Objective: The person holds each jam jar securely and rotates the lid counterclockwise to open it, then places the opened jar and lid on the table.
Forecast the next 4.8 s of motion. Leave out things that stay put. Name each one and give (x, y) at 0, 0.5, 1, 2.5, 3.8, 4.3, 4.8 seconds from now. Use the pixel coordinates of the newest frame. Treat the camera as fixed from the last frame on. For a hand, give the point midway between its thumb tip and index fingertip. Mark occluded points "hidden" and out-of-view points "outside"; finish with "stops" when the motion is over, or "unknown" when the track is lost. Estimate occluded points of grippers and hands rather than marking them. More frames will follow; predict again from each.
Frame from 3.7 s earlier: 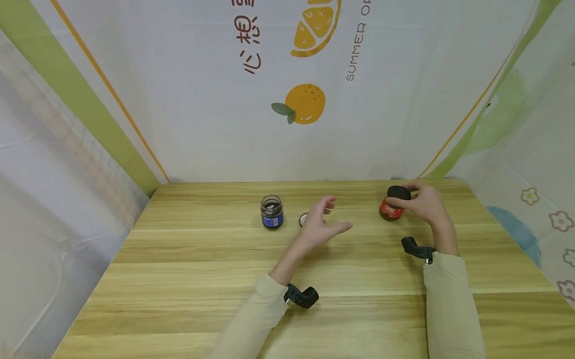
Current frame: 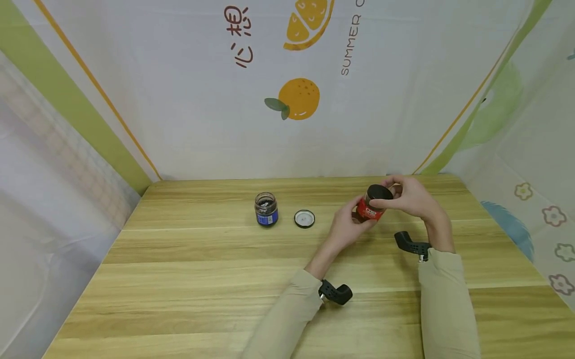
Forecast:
red-labeled glass jam jar: (371, 206) (366, 202) (364, 199) (343, 205) (316, 215) (312, 217) (308, 215)
black lid of the red-labeled jar: (380, 193) (377, 189) (374, 187) (353, 192) (323, 202) (318, 204) (318, 201)
left hand: (369, 208) (366, 204) (363, 202) (348, 207) (323, 219) (317, 222) (311, 218)
right hand: (373, 198) (369, 194) (367, 191) (346, 196) (313, 206) (310, 208) (308, 205)

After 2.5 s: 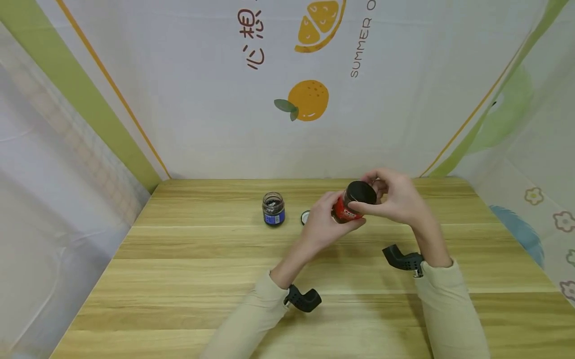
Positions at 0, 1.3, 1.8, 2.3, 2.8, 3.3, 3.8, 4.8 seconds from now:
red-labeled glass jam jar: (350, 205) (324, 215) (320, 217) (316, 215) (316, 215) (315, 214) (318, 217) (319, 223)
black lid of the red-labeled jar: (361, 193) (331, 202) (327, 204) (326, 202) (326, 203) (327, 202) (328, 204) (328, 208)
left hand: (355, 208) (330, 219) (325, 222) (318, 218) (314, 216) (317, 218) (323, 226) (322, 236)
right hand: (354, 197) (322, 206) (318, 208) (316, 205) (315, 202) (315, 202) (317, 204) (316, 209)

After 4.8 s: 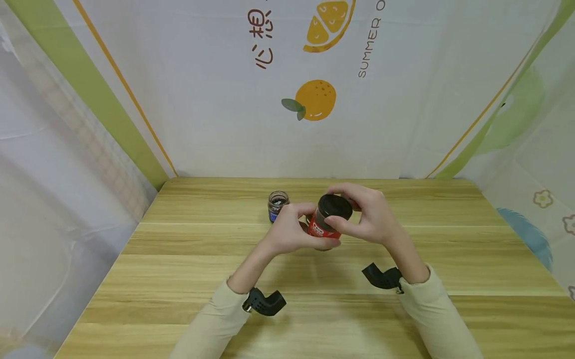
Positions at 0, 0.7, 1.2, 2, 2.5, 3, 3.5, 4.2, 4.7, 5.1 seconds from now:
red-labeled glass jam jar: (325, 221) (325, 218) (315, 209) (316, 211) (316, 212) (319, 214) (321, 220) (322, 221) (319, 219) (314, 219)
black lid of the red-labeled jar: (335, 207) (334, 204) (328, 196) (330, 198) (331, 199) (332, 201) (331, 206) (332, 206) (333, 200) (333, 198)
left hand: (328, 234) (329, 229) (317, 215) (317, 215) (320, 218) (323, 224) (323, 233) (325, 235) (322, 231) (318, 231)
right hand: (323, 208) (325, 195) (320, 196) (320, 199) (321, 202) (322, 204) (321, 211) (322, 210) (324, 201) (325, 199)

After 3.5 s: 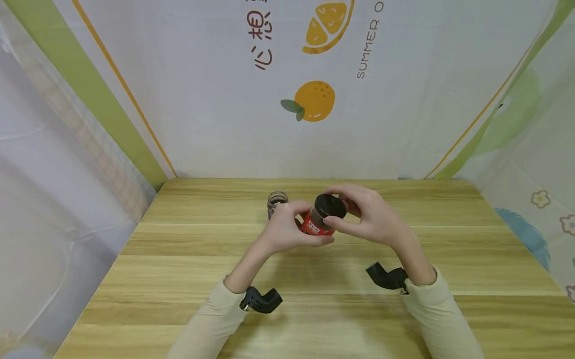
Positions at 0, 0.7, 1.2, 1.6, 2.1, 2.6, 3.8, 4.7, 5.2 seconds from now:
red-labeled glass jam jar: (320, 220) (321, 222) (318, 219) (313, 219) (308, 220) (303, 222) (290, 233) (288, 238) (288, 241)
black lid of the red-labeled jar: (330, 206) (331, 207) (332, 200) (332, 198) (334, 202) (336, 207) (329, 230) (328, 245) (326, 251)
left hand: (322, 233) (324, 235) (321, 232) (317, 231) (312, 231) (306, 233) (296, 241) (294, 246) (292, 249)
right hand: (320, 211) (321, 210) (323, 201) (324, 199) (329, 206) (329, 211) (324, 233) (322, 248) (321, 254)

